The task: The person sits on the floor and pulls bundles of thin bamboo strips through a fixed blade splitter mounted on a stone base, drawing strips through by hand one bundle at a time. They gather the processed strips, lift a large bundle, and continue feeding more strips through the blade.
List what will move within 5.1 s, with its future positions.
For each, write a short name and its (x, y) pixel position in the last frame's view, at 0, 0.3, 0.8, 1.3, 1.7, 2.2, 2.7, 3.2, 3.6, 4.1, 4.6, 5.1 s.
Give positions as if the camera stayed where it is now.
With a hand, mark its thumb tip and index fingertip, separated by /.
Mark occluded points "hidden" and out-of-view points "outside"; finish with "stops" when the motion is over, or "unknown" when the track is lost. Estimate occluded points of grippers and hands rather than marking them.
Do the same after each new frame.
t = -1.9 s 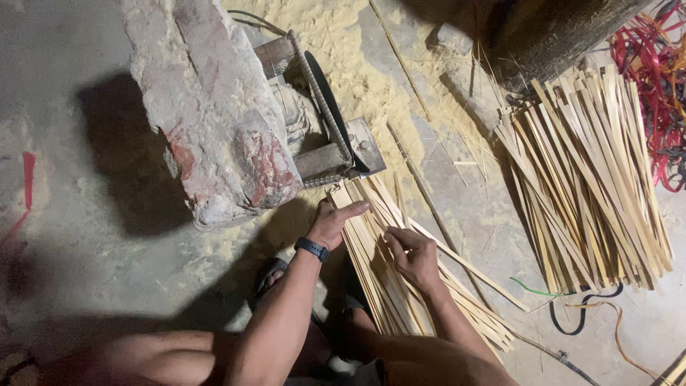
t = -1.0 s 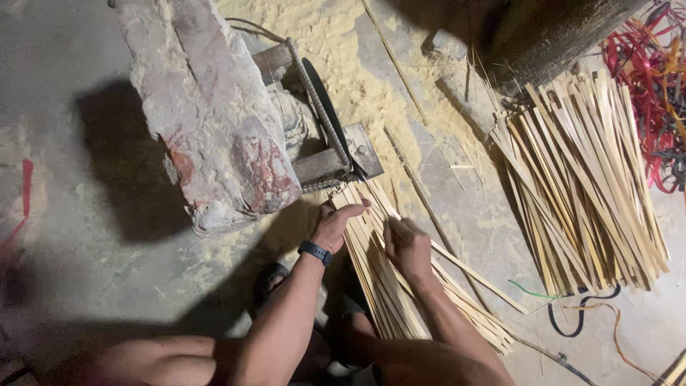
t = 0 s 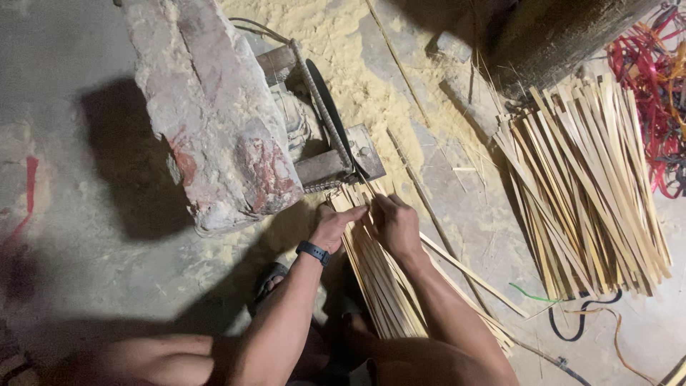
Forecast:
left hand: (363, 212)/(360, 207) (365, 213)/(367, 208) (357, 212)/(358, 205) (367, 212)/(348, 206) (364, 214)/(333, 208) (361, 210)/(334, 208) (368, 211)/(340, 208) (365, 210)/(327, 210) (359, 212)/(346, 207) (366, 215)/(352, 205) (368, 213)/(342, 208) (358, 212)/(340, 208)
right hand: (381, 215)/(379, 203) (386, 240)/(384, 231) (372, 202)/(372, 194) (389, 225)/(387, 221) (385, 223)/(388, 215) (377, 211)/(374, 199) (385, 226)/(384, 219) (392, 230)/(392, 215) (376, 206)/(374, 206) (385, 221)/(382, 215) (391, 238)/(391, 224) (387, 230)/(385, 226)

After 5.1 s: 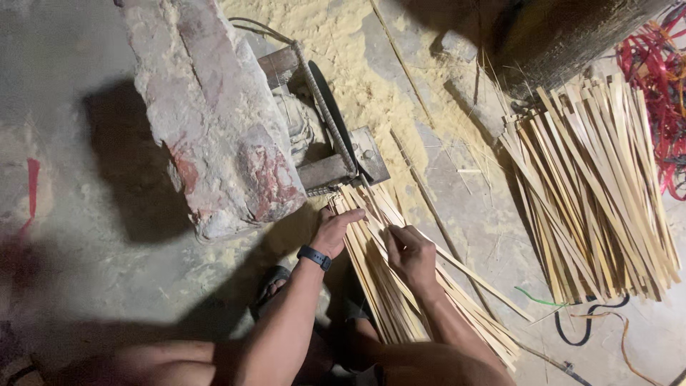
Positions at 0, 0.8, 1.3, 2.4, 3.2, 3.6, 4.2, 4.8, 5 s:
left hand: (362, 214)/(343, 210) (371, 212)/(366, 206) (372, 209)/(348, 206) (370, 210)/(371, 205) (368, 214)/(352, 207) (360, 211)/(336, 209) (363, 216)/(358, 202) (368, 213)/(368, 209) (362, 216)/(349, 206)
right hand: (391, 233)/(389, 228) (393, 233)/(390, 226) (404, 234)/(402, 224) (396, 233)/(394, 221) (395, 243)/(393, 230) (374, 209)/(373, 201) (384, 221)/(380, 215) (394, 230)/(392, 227) (380, 214)/(377, 210)

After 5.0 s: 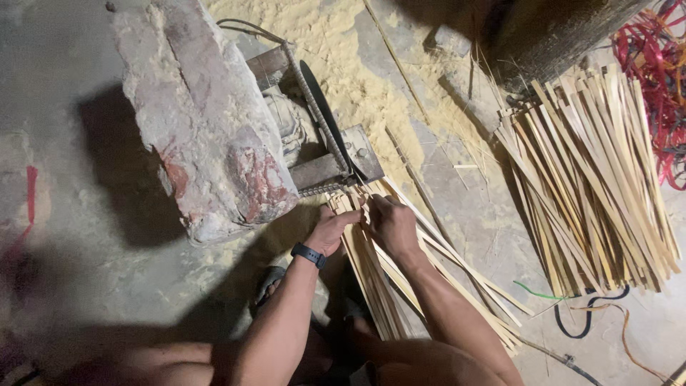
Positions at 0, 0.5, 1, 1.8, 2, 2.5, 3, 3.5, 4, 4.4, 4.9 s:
left hand: (359, 214)/(346, 204) (363, 209)/(362, 205) (360, 221)/(351, 210) (362, 214)/(330, 209) (367, 214)/(350, 211) (358, 212)/(324, 208) (357, 211)/(356, 204) (360, 212)/(337, 206) (360, 212)/(327, 208) (365, 211)/(334, 207) (362, 209)/(332, 204)
right hand: (377, 211)/(373, 208) (385, 238)/(381, 228) (386, 228)/(386, 209) (384, 218)/(380, 204) (388, 244)/(388, 232) (377, 213)/(374, 200) (386, 223)/(381, 213) (387, 229)/(387, 217) (373, 211)/(373, 202) (389, 233)/(386, 223) (385, 222)/(385, 205)

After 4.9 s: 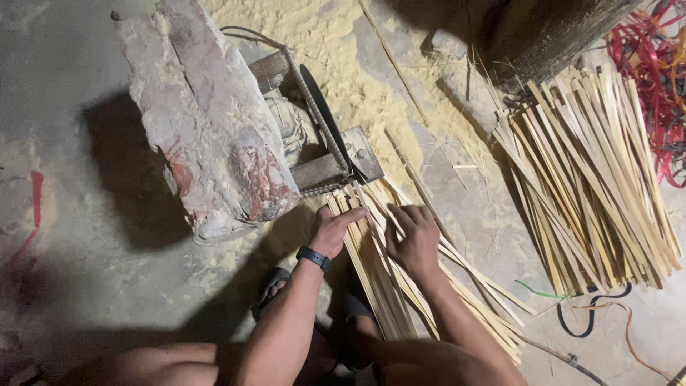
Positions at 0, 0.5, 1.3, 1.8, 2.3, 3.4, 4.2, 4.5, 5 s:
left hand: (363, 210)/(333, 206) (359, 211)/(342, 207) (359, 211)/(355, 203) (361, 219)/(362, 203) (367, 218)/(368, 207) (367, 207)/(349, 204) (369, 214)/(363, 206) (361, 209)/(360, 207) (355, 211)/(348, 206)
right hand: (386, 221)/(385, 205) (367, 209)/(371, 200) (377, 208)/(375, 197) (382, 209)/(380, 209) (386, 243)/(386, 236) (395, 240)/(395, 223) (386, 242)/(386, 238) (391, 228)/(390, 220) (382, 221)/(379, 212)

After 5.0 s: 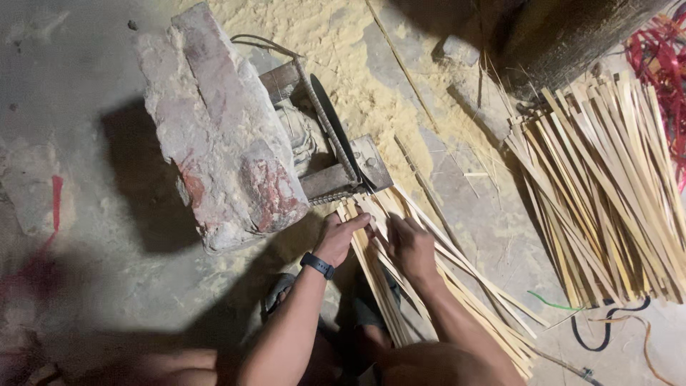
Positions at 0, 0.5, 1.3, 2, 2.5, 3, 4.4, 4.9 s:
left hand: (364, 218)/(357, 212) (375, 213)/(375, 212) (374, 221)/(369, 212) (371, 219)/(365, 212) (367, 221)/(366, 213) (367, 219)/(371, 211) (375, 225)/(375, 219) (361, 217)/(367, 211)
right hand: (391, 229)/(389, 220) (401, 246)/(403, 234) (389, 251)/(389, 241) (401, 249)/(400, 239) (389, 225)/(384, 223) (398, 241)/(394, 234) (390, 244)/(389, 236) (378, 215)/(376, 202)

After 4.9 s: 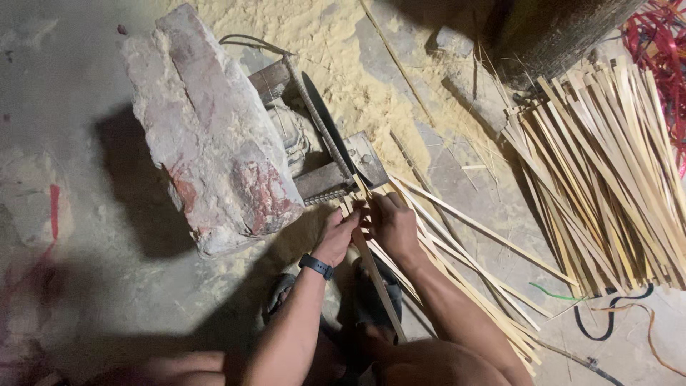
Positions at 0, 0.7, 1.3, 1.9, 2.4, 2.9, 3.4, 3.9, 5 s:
bundle of thin bamboo strips: (374, 272) (379, 274) (396, 269) (395, 267) (390, 270) (401, 261) hidden hidden hidden
pile of pale bamboo strips: (444, 274) (444, 274) (444, 274) (444, 274) (444, 274) (444, 274) (434, 270) (427, 286) (418, 310)
left hand: (359, 213)/(365, 207) (369, 230)/(372, 224) (369, 218)/(371, 210) (368, 214)/(371, 210) (366, 215)/(368, 211) (368, 217)/(373, 216) (418, 284)/(415, 279) (420, 313)/(463, 274) (405, 317)/(425, 303)
right hand: (375, 211)/(374, 198) (384, 215)/(383, 216) (389, 239)/(386, 235) (400, 242)/(400, 230) (388, 224)/(385, 212) (381, 219)/(379, 212) (465, 231)/(481, 214) (443, 332)/(460, 317) (443, 339)/(436, 323)

